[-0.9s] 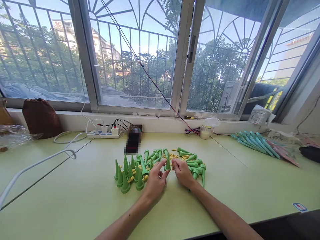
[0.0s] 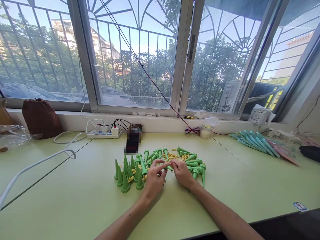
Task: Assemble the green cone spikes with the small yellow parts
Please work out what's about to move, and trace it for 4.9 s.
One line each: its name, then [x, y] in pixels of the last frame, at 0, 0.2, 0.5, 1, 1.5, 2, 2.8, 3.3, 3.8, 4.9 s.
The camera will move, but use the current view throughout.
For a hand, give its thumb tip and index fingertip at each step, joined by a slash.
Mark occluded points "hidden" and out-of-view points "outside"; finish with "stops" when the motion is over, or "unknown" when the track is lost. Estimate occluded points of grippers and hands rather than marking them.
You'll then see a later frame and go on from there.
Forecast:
left hand: [167, 169]/[171, 165] [167, 168]/[171, 163] [167, 162]/[164, 161] [171, 165]/[167, 163] [171, 168]/[167, 157] [172, 168]/[166, 166] [165, 160]/[168, 170] [168, 163]/[168, 162] [168, 163]/[163, 161] [170, 166]/[168, 157]

